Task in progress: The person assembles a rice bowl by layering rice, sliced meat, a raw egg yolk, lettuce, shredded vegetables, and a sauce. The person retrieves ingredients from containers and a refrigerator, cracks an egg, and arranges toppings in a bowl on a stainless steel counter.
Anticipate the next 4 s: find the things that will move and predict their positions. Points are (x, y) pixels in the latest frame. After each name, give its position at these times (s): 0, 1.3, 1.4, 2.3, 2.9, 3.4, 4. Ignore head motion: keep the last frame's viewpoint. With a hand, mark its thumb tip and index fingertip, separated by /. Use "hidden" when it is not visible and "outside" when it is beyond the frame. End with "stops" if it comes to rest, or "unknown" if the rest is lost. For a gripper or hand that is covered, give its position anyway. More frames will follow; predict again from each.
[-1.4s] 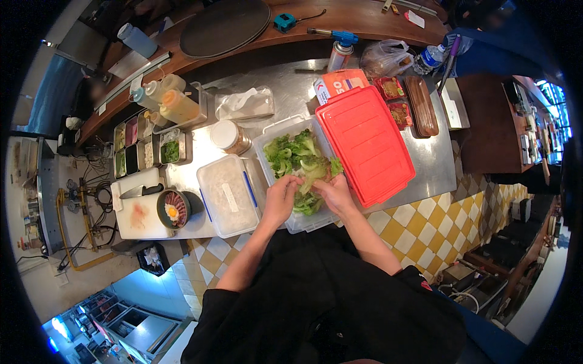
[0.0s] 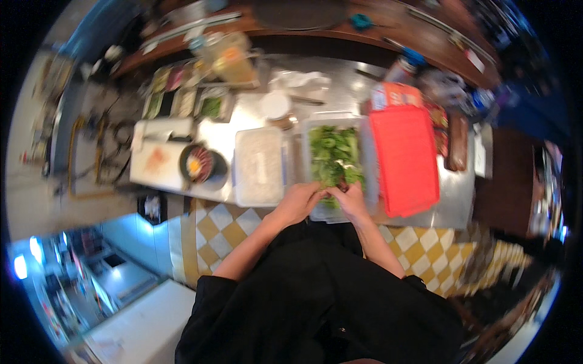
green lettuce leaf piece: (330, 197) (165, 203) (158, 203) (184, 188) (173, 181) (174, 175) (183, 165)
left hand: (325, 193)/(322, 191) (158, 210)/(165, 208) (154, 210)/(162, 208) (184, 190)/(185, 191) (176, 184)/(176, 181) (177, 179)/(176, 175) (187, 168)/(186, 166)
right hand: (328, 188)/(329, 177) (157, 211)/(155, 208) (153, 212)/(151, 209) (183, 195)/(192, 209) (221, 169)/(234, 161) (226, 178)/(228, 169) (223, 180)/(227, 168)

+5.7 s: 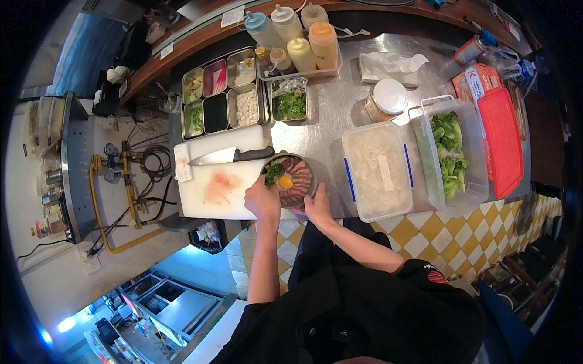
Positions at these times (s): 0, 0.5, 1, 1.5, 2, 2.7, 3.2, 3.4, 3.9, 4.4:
green lettuce leaf piece: (274, 172) (272, 171) (272, 170) (275, 169) (273, 174) (274, 177) (274, 184) stops
left hand: (272, 184)/(265, 176) (271, 180)/(262, 179) (267, 177)/(262, 182) (268, 177)/(262, 178) (274, 186)/(269, 170) (272, 182)/(265, 179) (267, 178)/(261, 176) (255, 174)/(252, 171) (362, 216)/(354, 199) (299, 211)/(288, 209)
right hand: (307, 196)/(314, 184) (305, 195)/(313, 185) (303, 197)/(312, 185) (306, 196)/(312, 185) (308, 196)/(315, 185) (309, 194)/(315, 184) (307, 197)/(319, 184) (325, 221)/(331, 210) (411, 238)/(421, 230) (380, 188)/(381, 172)

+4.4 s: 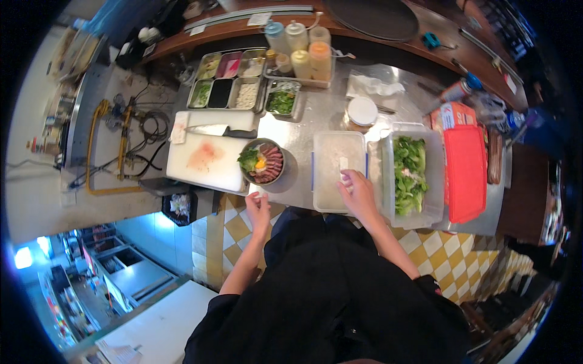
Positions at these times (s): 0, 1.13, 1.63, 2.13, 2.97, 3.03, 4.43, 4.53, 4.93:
dark bowl of rice, meat and egg yolk: (262, 162) (274, 159) (271, 151) (275, 153) (278, 161) (276, 161) stops
left hand: (266, 195)/(258, 192) (257, 170)/(250, 151) (250, 164)/(243, 143) (254, 164)/(248, 142) (257, 169)/(253, 149) (256, 168)/(252, 149) (266, 152)/(263, 146) (264, 150)/(262, 144) (249, 146)/(250, 136)
right hand: (338, 184)/(342, 172) (300, 167)/(301, 150) (301, 159)/(301, 141) (300, 163)/(304, 143) (301, 170)/(304, 152) (299, 171)/(304, 153) (292, 172)/(302, 162) (291, 174)/(303, 165) (372, 218)/(374, 218)

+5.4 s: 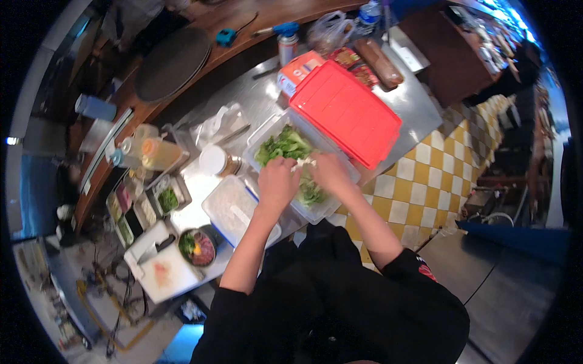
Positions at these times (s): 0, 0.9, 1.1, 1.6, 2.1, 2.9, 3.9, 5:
clear container lid with blue clips: (237, 213) (250, 208) (251, 206) (276, 234) (280, 168) (275, 155) stops
left hand: (296, 174)/(291, 168) (237, 219)/(236, 228) (240, 217)/(237, 228) (243, 247)/(238, 246) (253, 181)/(252, 172) (239, 223)/(231, 214) (243, 221)/(237, 216) (246, 215)/(242, 210)
right hand: (312, 171)/(314, 161) (256, 190)/(267, 179) (258, 192)/(266, 180) (315, 208)/(311, 198) (313, 145)/(306, 139) (241, 204)/(231, 197) (253, 211)/(234, 198) (247, 202)/(240, 199)

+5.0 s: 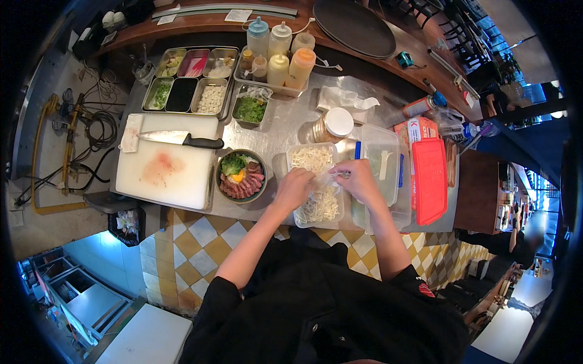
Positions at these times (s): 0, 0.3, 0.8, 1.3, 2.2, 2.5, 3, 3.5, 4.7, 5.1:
bunch of white bean sprouts: (330, 176) (341, 167) (299, 164) (223, 171) (226, 169) stops
left hand: (312, 186)/(312, 179) (310, 192)/(311, 182) (285, 205)/(275, 187) (230, 185)/(218, 168) (228, 180)/(223, 172) (225, 174)/(220, 169) (229, 179)/(224, 167) (224, 178)/(217, 162) (230, 181)/(223, 170) (229, 178)/(222, 176)
right hand: (336, 178)/(332, 170) (346, 171)/(343, 164) (308, 167)/(303, 160) (230, 170)/(231, 163) (237, 170)/(239, 159) (239, 164)/(240, 156) (237, 161)/(238, 155) (242, 162)/(239, 154) (234, 166)/(236, 162) (234, 165)/(233, 159)

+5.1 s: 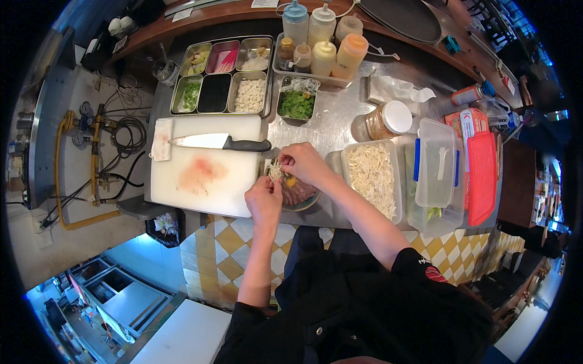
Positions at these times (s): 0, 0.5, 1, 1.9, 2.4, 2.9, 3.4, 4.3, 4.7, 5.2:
squeeze bottle with blue cap: (294, 24) (294, 24) (294, 24) (294, 24) (294, 24) (294, 24) (299, 27) (282, 281) (304, 265) (291, 246)
left hand: (279, 182)/(271, 180) (278, 192)/(263, 174) (276, 181)/(269, 165) (266, 179)/(264, 170) (267, 263)/(257, 256) (204, 205)/(202, 193) (159, 186)/(158, 176) (260, 246)/(247, 238) (263, 237)/(248, 241) (252, 227)/(234, 231)
right hand: (284, 168)/(282, 161) (290, 177)/(278, 160) (284, 169)/(274, 162) (308, 164)/(303, 160) (396, 270)/(391, 268) (351, 65)/(360, 55) (311, 31)/(311, 11) (272, 302)/(295, 269) (294, 259)/(297, 255) (284, 229)/(285, 241)

